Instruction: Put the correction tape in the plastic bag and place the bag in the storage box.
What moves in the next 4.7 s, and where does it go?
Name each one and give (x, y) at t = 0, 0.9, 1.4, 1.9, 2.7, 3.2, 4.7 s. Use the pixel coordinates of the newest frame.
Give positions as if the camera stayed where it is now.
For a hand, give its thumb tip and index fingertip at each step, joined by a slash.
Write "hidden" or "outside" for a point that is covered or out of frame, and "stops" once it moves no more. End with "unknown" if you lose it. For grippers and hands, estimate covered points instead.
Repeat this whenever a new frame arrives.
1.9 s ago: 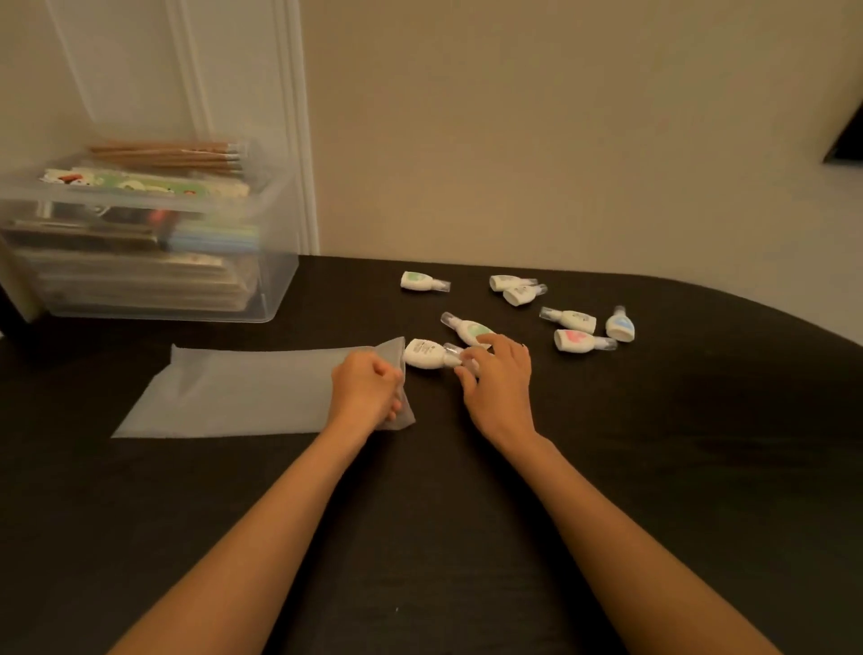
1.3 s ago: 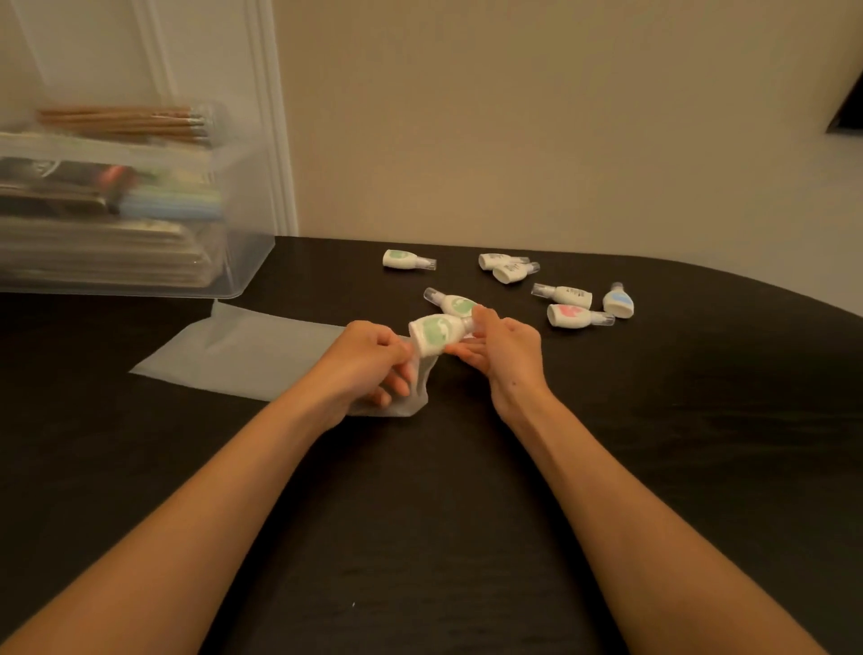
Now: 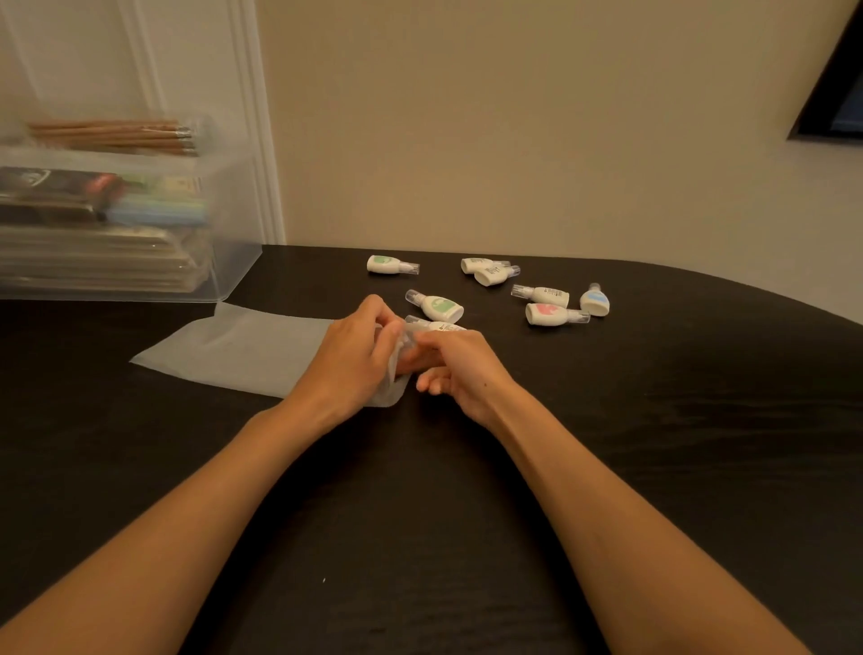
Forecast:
translucent plastic bag: (276, 354) (391, 325) (378, 308) (380, 310) (367, 306) (363, 302) (381, 298)
white correction tape with green label: (401, 346) (404, 337) (395, 322) (402, 319) hidden hidden hidden
white correction tape with green label: (436, 327) (436, 327) (447, 328) (465, 327) (446, 314) (406, 326) (402, 312)
white correction tape with green label: (438, 308) (438, 308) (438, 308) (438, 308) (438, 308) (438, 308) (457, 301)
left hand: (398, 313)/(402, 323) (391, 335)/(388, 330) (383, 333)/(390, 334) (389, 324)/(395, 339) (390, 310)/(400, 320) (398, 308)/(405, 300) (385, 307)/(387, 277)
right hand: (412, 337)/(399, 350) (459, 347)/(462, 361) (452, 339)/(449, 305) (464, 320)/(459, 306) (451, 318)/(444, 314) (407, 323)/(410, 357) (461, 296)/(467, 285)

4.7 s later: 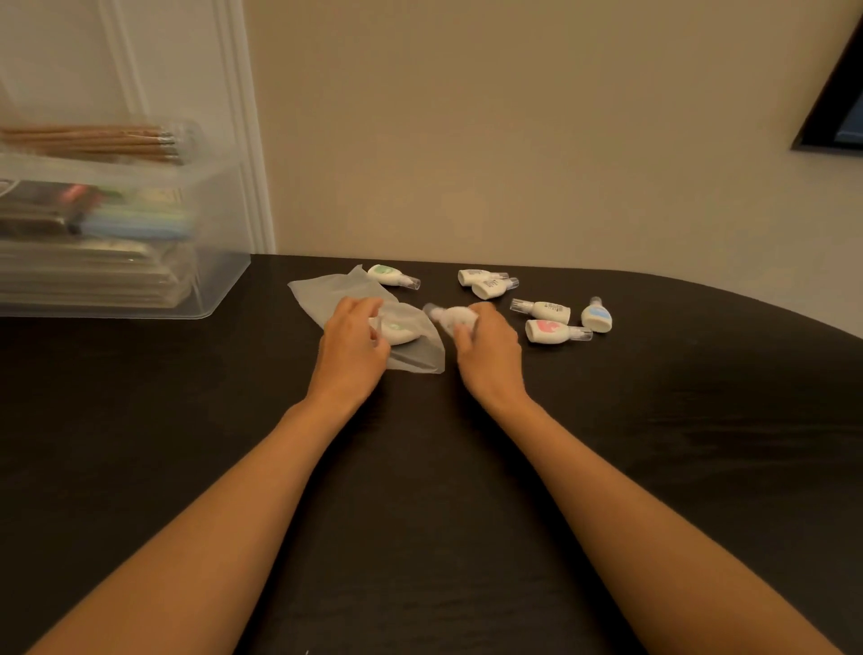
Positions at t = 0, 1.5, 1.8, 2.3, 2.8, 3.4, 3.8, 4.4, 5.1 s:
translucent plastic bag: (375, 316) (380, 310) (389, 305) (387, 309) (370, 308) (382, 310) (382, 305) (380, 305) (372, 309)
white correction tape with green label: (454, 319) (405, 318) hidden hidden hidden hidden hidden hidden hidden
white correction tape with pink label: (553, 332) (553, 332) (529, 326) (479, 314) (409, 337) (418, 339) (410, 331) (412, 328) (405, 333)
white correction tape with pink label: (545, 311) (545, 311) (545, 311) (545, 311) (545, 311) (545, 311) (536, 310) (480, 308) (432, 354)
left hand: (378, 325)/(381, 294) (394, 334)/(387, 314) (395, 330)/(392, 311) (392, 335)/(384, 319) (377, 315)/(378, 329) (412, 336)/(385, 329) (386, 330)/(370, 309) (382, 328)/(379, 316) (378, 345)/(382, 340)
right hand: (459, 315)/(465, 302) (448, 351)/(443, 353) (517, 320)/(513, 307) (478, 326)/(480, 305) (431, 363)/(421, 347) (503, 315)/(476, 312) (533, 321)/(540, 294) (479, 307)/(470, 313) (439, 337)/(447, 335)

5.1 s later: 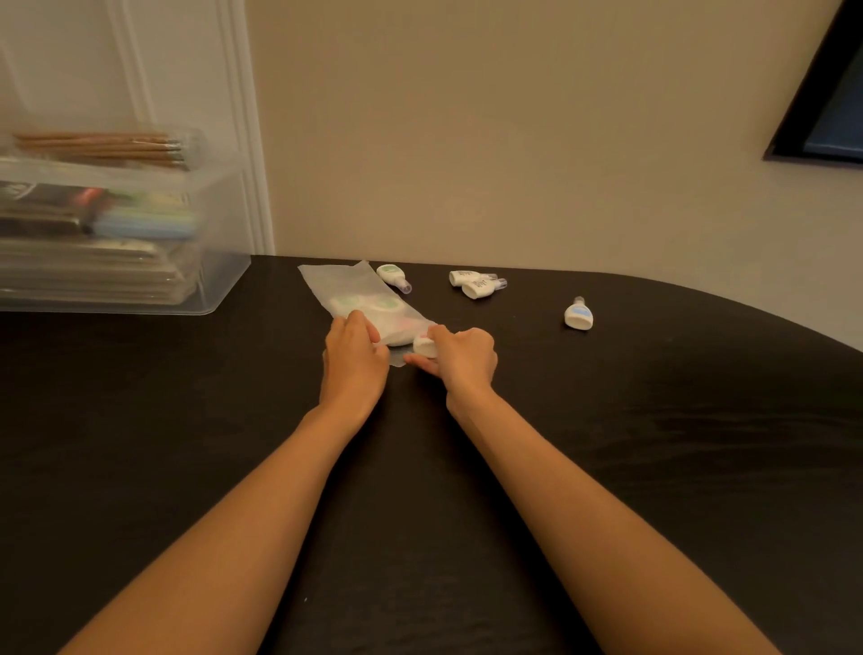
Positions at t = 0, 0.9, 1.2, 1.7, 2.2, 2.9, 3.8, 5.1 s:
translucent plastic bag: (367, 305) (369, 307) (385, 311) (378, 325) (365, 377) (369, 362) (367, 367) (362, 362)
white correction tape with green label: hidden hidden hidden hidden hidden (362, 324) (342, 305) (335, 305)
white correction tape with pink label: (396, 327) (398, 327) (398, 320) (398, 336) (391, 384) hidden (389, 381) hidden
white correction tape with pink label: (422, 347) hidden hidden (374, 352) (356, 411) (367, 415) (359, 408) (360, 403)
left hand: (372, 339)/(375, 334) (409, 340)/(386, 327) (373, 336)/(362, 322) (352, 360)/(349, 366) (363, 365)/(348, 396) (350, 338)/(347, 333) (351, 330)/(349, 341) (339, 327)/(335, 329)
right hand: (429, 331)/(437, 330) (449, 338)/(434, 341) (435, 357)/(431, 362) (420, 375)/(419, 384) (412, 374)/(409, 403) (383, 327)/(372, 338) (376, 344)/(391, 354) (376, 352)/(385, 354)

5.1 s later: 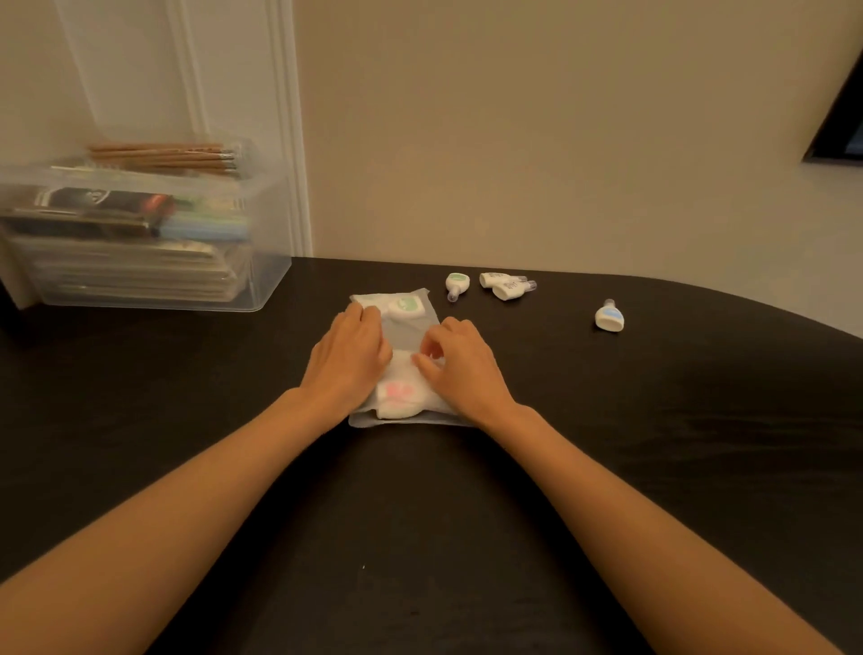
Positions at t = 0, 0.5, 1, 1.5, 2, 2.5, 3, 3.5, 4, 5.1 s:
white correction tape with pink label: hidden hidden hidden hidden (429, 372) (408, 348) (404, 326) (407, 327) stops
white correction tape with pink label: (403, 396) (405, 397) (404, 397) (407, 392) (404, 397) (409, 394) (406, 390) (417, 391) (411, 368) (412, 342)
left hand: (381, 325)/(377, 326) (400, 349)/(392, 357) (382, 355)/(376, 377) (382, 353)/(375, 338) (398, 353)/(389, 352) (398, 363)/(390, 369) (393, 366)/(385, 341) (432, 375)/(400, 356) (413, 375)/(392, 347) (400, 364)/(401, 359)
right hand: (415, 349)/(423, 351) (419, 350)/(408, 352) (421, 351)/(396, 356) (417, 341)/(405, 336) (426, 367)/(433, 371) (437, 371)/(421, 367) (425, 362)/(407, 344) (434, 380)/(420, 360) (444, 378)/(438, 374) (437, 371)/(416, 345)

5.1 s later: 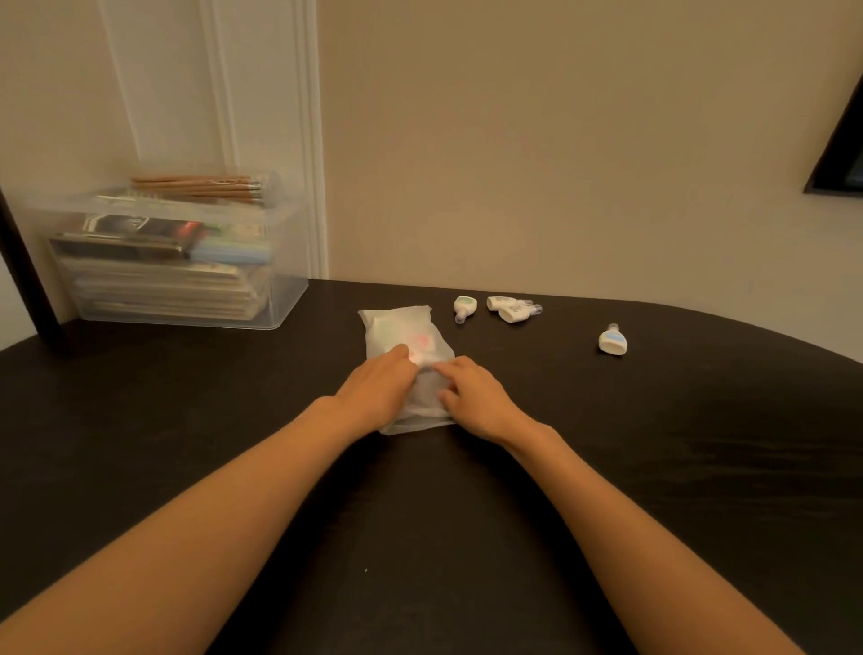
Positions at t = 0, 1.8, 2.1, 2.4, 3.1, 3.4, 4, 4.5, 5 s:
translucent plastic bag: (414, 365) (410, 384) (414, 380) (418, 360) (419, 348) (413, 337) (415, 339) (416, 343) (422, 344)
white correction tape with pink label: (419, 343) hidden (419, 337) (416, 324) (420, 321) (419, 321) (420, 320) hidden hidden
white correction tape with pink label: (419, 361) (399, 361) hidden hidden hidden hidden hidden hidden hidden
white correction tape with green label: (464, 308) (464, 308) (464, 308) (457, 305) (474, 336) (448, 365) (443, 363) hidden hidden
left hand: (408, 381)/(409, 377) (388, 331)/(366, 314) (407, 326)/(401, 300) (399, 313)/(389, 299) (426, 378)/(425, 328) (412, 338)/(410, 348) (407, 362)/(402, 340) (458, 351)/(444, 344) (417, 343)/(418, 338)
right hand: (443, 388)/(423, 363) (411, 316)/(409, 307) (451, 300)/(454, 288) (466, 315)/(460, 310) (498, 343)/(484, 329) (472, 367)/(462, 355) (457, 370)/(467, 369) (465, 357)/(462, 363) (452, 353)/(461, 370)

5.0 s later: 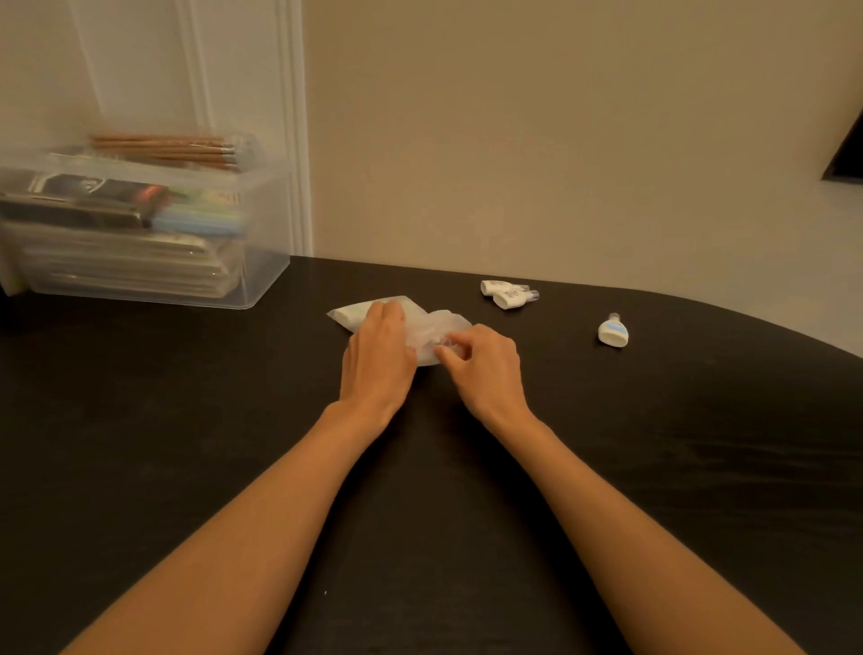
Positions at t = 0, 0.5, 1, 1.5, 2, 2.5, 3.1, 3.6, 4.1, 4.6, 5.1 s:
translucent plastic bag: (406, 330) (395, 327) (400, 339) (411, 338) (402, 337) (408, 339) (417, 353) (418, 352) (418, 353) (425, 346) (430, 356)
left hand: (401, 329)/(402, 323) (409, 331)/(410, 348) (386, 330)/(359, 318) (385, 328)/(378, 290) (374, 326)/(369, 295) (378, 337)/(381, 309) (409, 285)/(397, 338) (420, 324)/(409, 310) (415, 324)/(418, 311) (387, 314)/(377, 312) (411, 320)/(390, 329)
right hand: (440, 341)/(449, 359) (435, 331)/(422, 343) (413, 343)/(412, 333) (422, 333)/(419, 350) (428, 344)/(412, 360) (437, 345)/(435, 362) (448, 318)/(464, 308) (427, 333)/(440, 290) (424, 318)/(437, 286) (430, 316)/(451, 320) (457, 322)/(464, 329)

